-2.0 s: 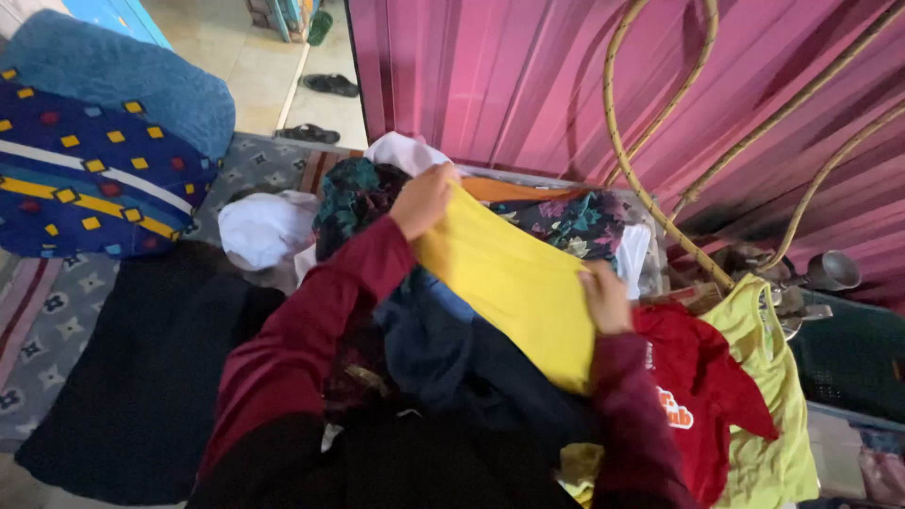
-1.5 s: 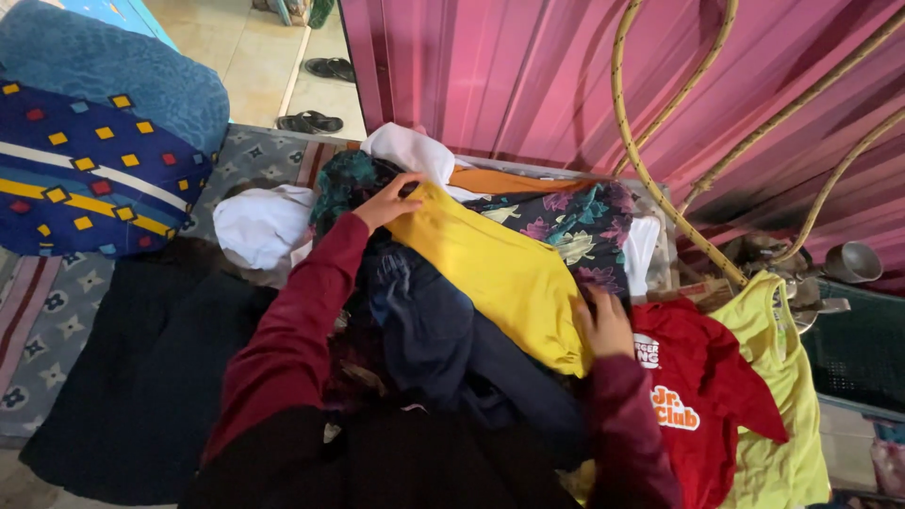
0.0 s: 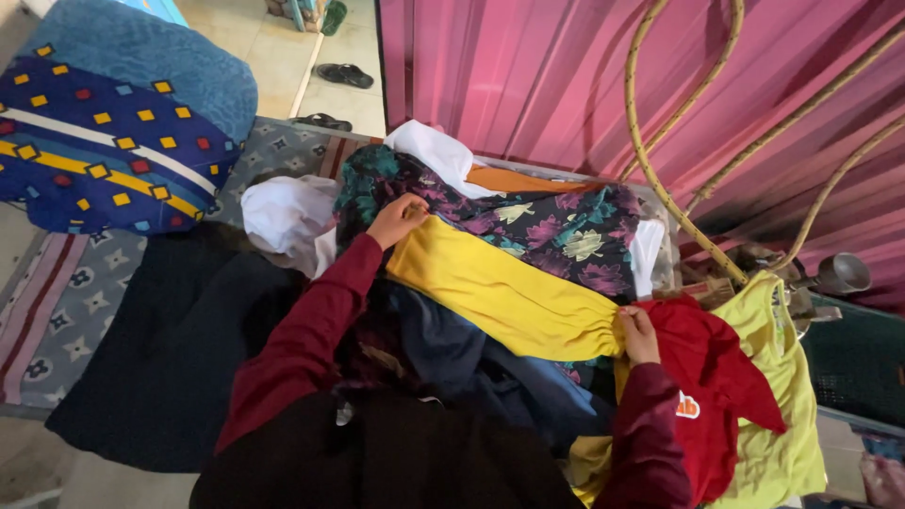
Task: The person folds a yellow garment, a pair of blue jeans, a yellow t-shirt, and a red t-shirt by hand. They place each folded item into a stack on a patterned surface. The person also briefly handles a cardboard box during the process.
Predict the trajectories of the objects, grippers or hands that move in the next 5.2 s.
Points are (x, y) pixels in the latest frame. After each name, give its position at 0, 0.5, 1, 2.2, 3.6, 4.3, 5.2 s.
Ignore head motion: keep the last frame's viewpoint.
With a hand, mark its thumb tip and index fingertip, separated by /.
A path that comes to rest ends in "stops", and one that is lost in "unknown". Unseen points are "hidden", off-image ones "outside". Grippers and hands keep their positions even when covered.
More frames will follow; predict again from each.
yellow pants: (506, 294) (505, 295) (504, 289) (510, 290) (513, 287) (556, 307) (542, 302)
left hand: (427, 211)/(424, 205) (433, 213)/(426, 212) (422, 211)/(418, 214) (431, 306)/(438, 284) (414, 258)/(408, 255) (521, 288)/(536, 273) (532, 349)/(536, 322)
right hand: (622, 310)/(620, 308) (623, 312)/(622, 309) (618, 309)/(617, 308) (529, 358)/(534, 331) (530, 319)/(534, 319) (492, 325)/(492, 303) (584, 336)/(578, 332)

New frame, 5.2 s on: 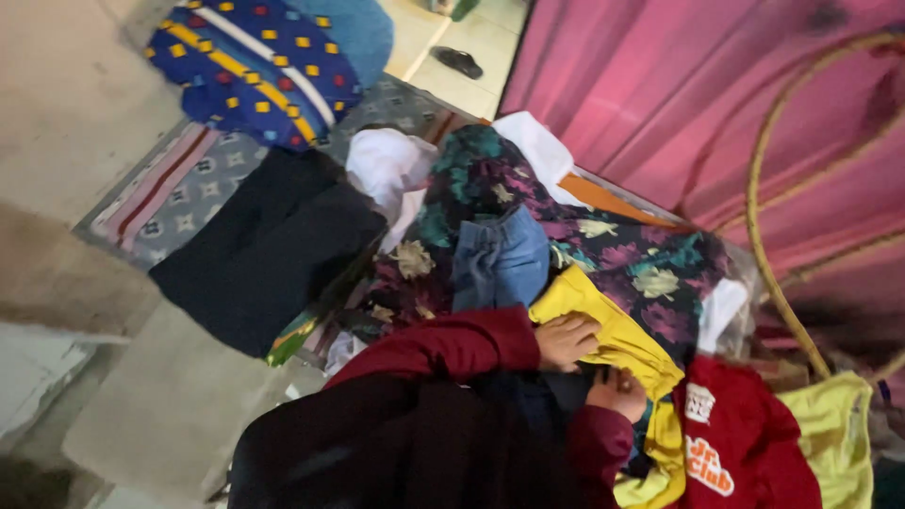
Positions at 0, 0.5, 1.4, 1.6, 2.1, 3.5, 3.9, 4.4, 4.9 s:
yellow pants: (605, 328) (508, 202) (292, 233) (243, 251) (277, 233) (248, 209) (228, 200) (209, 198) (209, 197)
left hand: (582, 370)/(597, 344) (481, 223)/(497, 209) (291, 329)/(285, 325) (279, 293)/(256, 270) (280, 287)/(269, 269) (159, 264)/(134, 253) (159, 261)/(140, 254) (154, 262)/(137, 251) (141, 256)/(119, 246)
right hand: (635, 377)/(630, 371) (536, 275)/(552, 267) (345, 192)/(341, 185) (350, 204)/(344, 171) (369, 170)/(357, 173) (322, 140)/(324, 145) (315, 166)/(315, 151) (262, 188)/(252, 181) (276, 199)/(259, 191)

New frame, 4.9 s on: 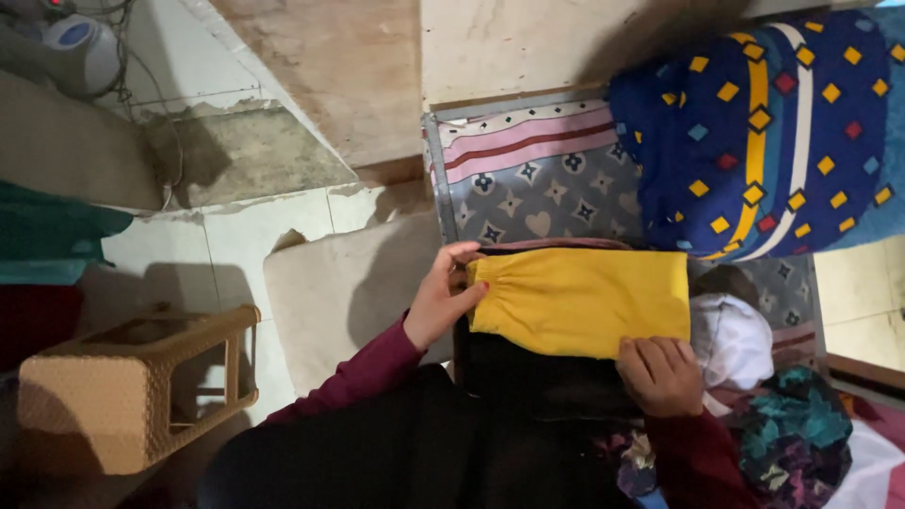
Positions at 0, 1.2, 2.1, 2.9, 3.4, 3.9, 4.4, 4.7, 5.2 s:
yellow pants: (580, 301) (573, 306) (578, 308) (575, 300) (570, 296) (566, 291) (557, 304) (558, 299) (559, 316)
left hand: (482, 287)/(474, 247) (478, 283)/(476, 246) (481, 271)/(475, 247) (476, 326)/(493, 300) (465, 290)/(467, 267) (479, 266)/(480, 257) (471, 258)/(475, 252) (468, 260)/(472, 252) (491, 332)/(496, 323)
right hand: (619, 356)/(619, 344) (679, 312)/(681, 319) (687, 285)/(693, 274) (667, 248)/(669, 252) (658, 240)/(658, 240) (654, 247)/(656, 250) (575, 367)/(576, 342) (583, 345)/(586, 343) (582, 340)/(584, 332)

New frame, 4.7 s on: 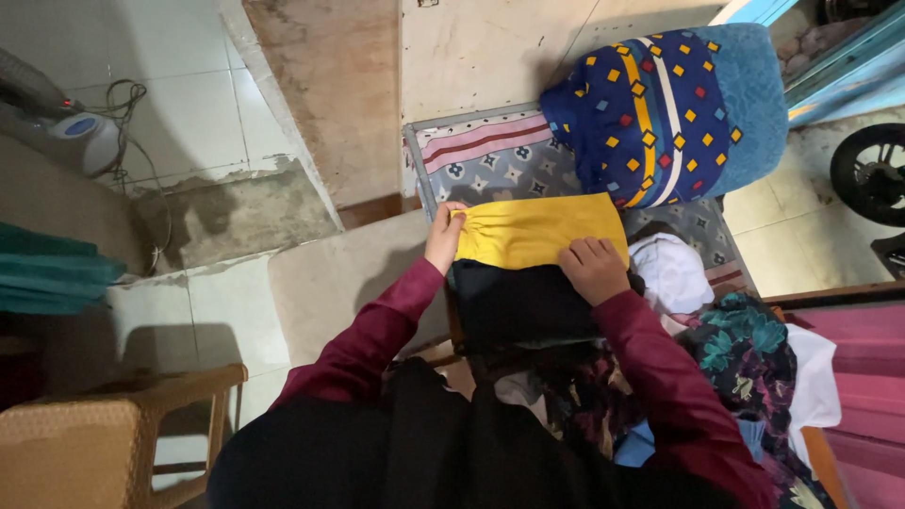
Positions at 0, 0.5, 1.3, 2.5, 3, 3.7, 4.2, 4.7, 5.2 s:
yellow pants: (539, 230) (545, 228) (546, 221) (563, 233) (548, 231) (551, 201) (586, 213) (652, 319) (652, 319)
left hand: (460, 213)/(463, 208) (490, 248)/(493, 239) (555, 263)/(571, 248) (530, 224)/(554, 190) (505, 213)/(501, 216) (475, 190)/(475, 168) (519, 216)/(527, 181) (630, 232)/(624, 227) (682, 397)/(712, 398)
right hand: (565, 262)/(567, 256) (563, 254)/(564, 243) (626, 243)/(628, 251) (610, 195)/(604, 198) (612, 192)/(612, 201) (637, 201)/(638, 213) (710, 438)/(692, 424) outside outside

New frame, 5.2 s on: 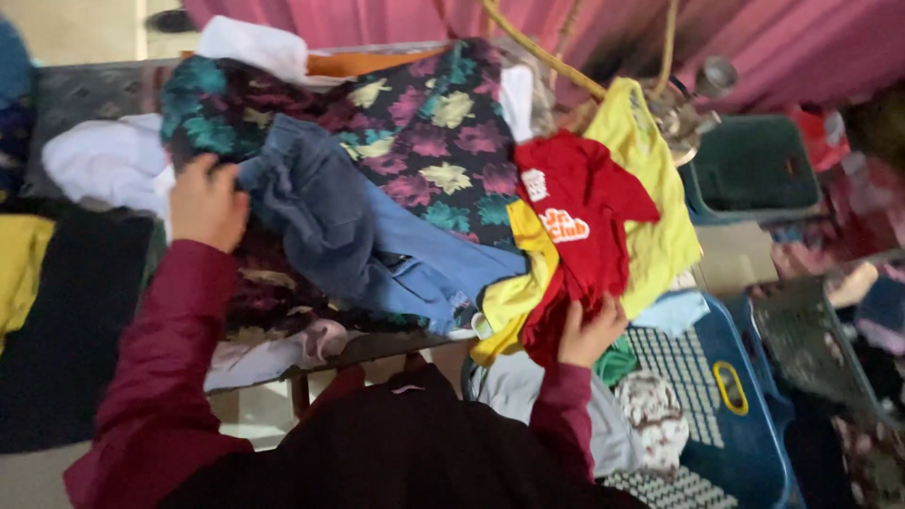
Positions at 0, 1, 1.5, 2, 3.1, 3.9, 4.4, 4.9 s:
blue jeans: (371, 233) (371, 233) (371, 233) (371, 233) (371, 233) (288, 248) outside (279, 55)
red printed t-shirt: (583, 233) (487, 240) (482, 233) (481, 247) outside stops
golden yellow t-shirt: (523, 283) (560, 263) (574, 263) (595, 249) (577, 242) (529, 296) stops
left hand: (241, 196)/(233, 170) (461, 158)/(468, 139) (492, 243)/(493, 223) (430, 262)/(434, 246) (254, 194)/(238, 188) (225, 177)/(192, 123) unknown
right hand: (579, 303)/(607, 294) (597, 241)/(625, 235) (532, 237)/(550, 229) (711, 214)/(716, 194) (570, 226)/(581, 206) (275, 177)/(253, 108) outside outside

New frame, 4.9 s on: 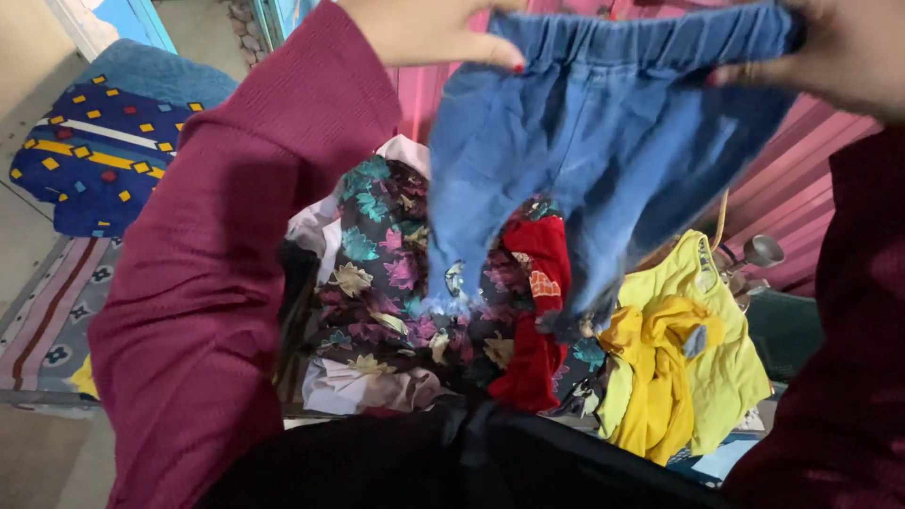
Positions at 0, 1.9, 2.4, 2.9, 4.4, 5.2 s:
blue jeans: (580, 148) (459, 167) (524, 131) (539, 190) (503, 317) (502, 317)
left hand: (512, 81)/(526, 33) (487, 55)/(477, 1) (429, 248)/(433, 233) (358, 230)/(351, 227) (380, 301)/(374, 297) (388, 295)/(375, 288)

